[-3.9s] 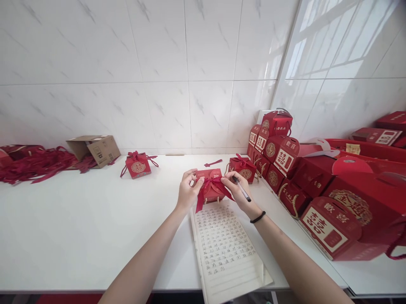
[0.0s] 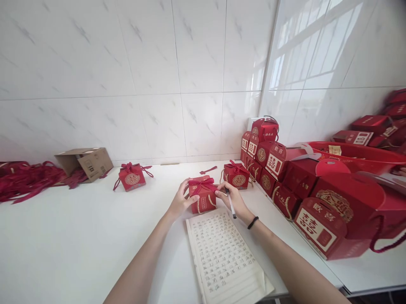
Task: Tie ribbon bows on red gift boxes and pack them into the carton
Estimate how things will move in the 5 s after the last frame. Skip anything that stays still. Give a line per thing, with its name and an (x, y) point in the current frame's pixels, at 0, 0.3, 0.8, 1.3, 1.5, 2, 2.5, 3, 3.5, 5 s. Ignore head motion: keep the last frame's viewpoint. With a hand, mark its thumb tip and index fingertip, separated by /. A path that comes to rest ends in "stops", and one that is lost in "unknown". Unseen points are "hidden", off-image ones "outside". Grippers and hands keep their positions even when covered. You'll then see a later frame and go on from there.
black and clear pen: (230, 203) (230, 202) (235, 197) (230, 201) (230, 204) (229, 201) (230, 208) (240, 198) (226, 207) (243, 196)
left hand: (199, 194)/(193, 179) (200, 195)/(192, 176) (200, 194)/(190, 175) (200, 196)/(191, 175) (201, 196)/(192, 175) (201, 197)/(192, 176) (202, 195)/(192, 177) (204, 200)/(196, 177) (212, 199)/(192, 174) (212, 205)/(197, 175)
right hand: (214, 192)/(218, 192) (214, 192)/(218, 192) (217, 188)/(221, 191) (214, 194)/(218, 194) (214, 195)/(219, 195) (211, 196)/(219, 195) (208, 199)/(219, 197) (221, 184)/(228, 193) (208, 198)/(220, 197) (220, 184)/(226, 195)

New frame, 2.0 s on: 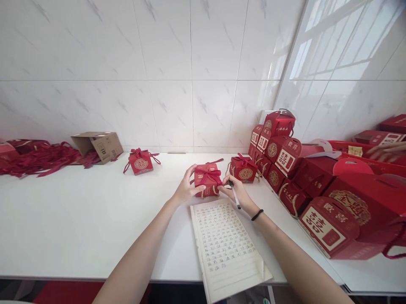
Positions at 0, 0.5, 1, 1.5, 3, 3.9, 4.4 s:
black and clear pen: (235, 194) (235, 201) (246, 192) (231, 199) (250, 191) (235, 198) (233, 201)
left hand: (207, 187)/(198, 166) (208, 186)/(198, 168) (210, 191)/(202, 168) (217, 191)/(199, 165) (217, 196)/(205, 166) stops
right hand: (217, 187)/(225, 187) (214, 189)/(225, 189) (228, 176)/(234, 186) (213, 189)/(225, 189) (226, 177)/(231, 188) (222, 180)/(225, 185) (223, 183)/(225, 181)

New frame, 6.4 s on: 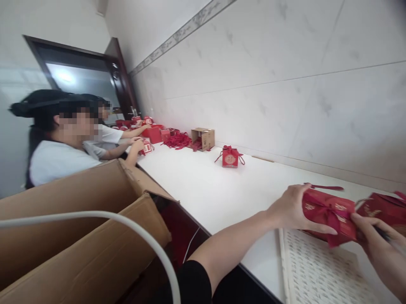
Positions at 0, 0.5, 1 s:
large open cardboard carton: (79, 241) (79, 241) outside
left hand: (339, 236)/(318, 186) (226, 208)/(222, 192) (165, 229)/(174, 216)

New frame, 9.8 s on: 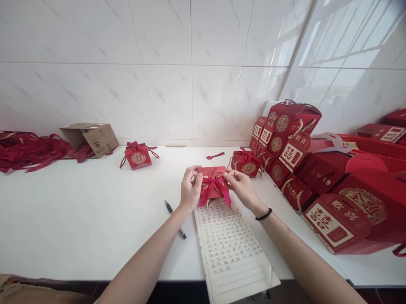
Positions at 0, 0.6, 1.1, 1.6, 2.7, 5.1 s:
red gift box with bow and gold cord handles: (213, 184) (214, 184) (212, 184) (212, 183) (199, 149) outside
left hand: (200, 173)/(199, 181) (207, 176)/(212, 177) (210, 177)/(210, 178) (211, 178)/(212, 179) (195, 151)/(187, 144) outside
right hand: (223, 173)/(228, 183) (223, 172)/(228, 183) (221, 187)/(224, 181) (221, 196)/(228, 201) (224, 180)/(225, 189) unknown

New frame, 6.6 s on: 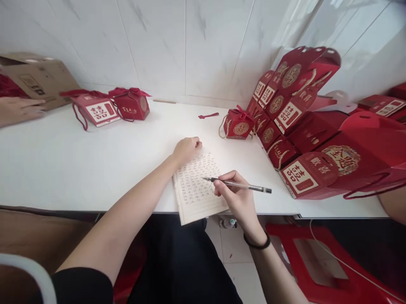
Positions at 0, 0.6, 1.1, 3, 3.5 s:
black and clear pen: (238, 184) (240, 195) (237, 191) hidden hidden
left hand: (200, 144)/(198, 149) (200, 145)/(198, 151) (200, 145)/(199, 150) (137, 119)/(118, 113) (139, 107)/(114, 101)
right hand: (218, 178)/(220, 184) (211, 185)/(225, 198) (214, 189)/(227, 199) unknown

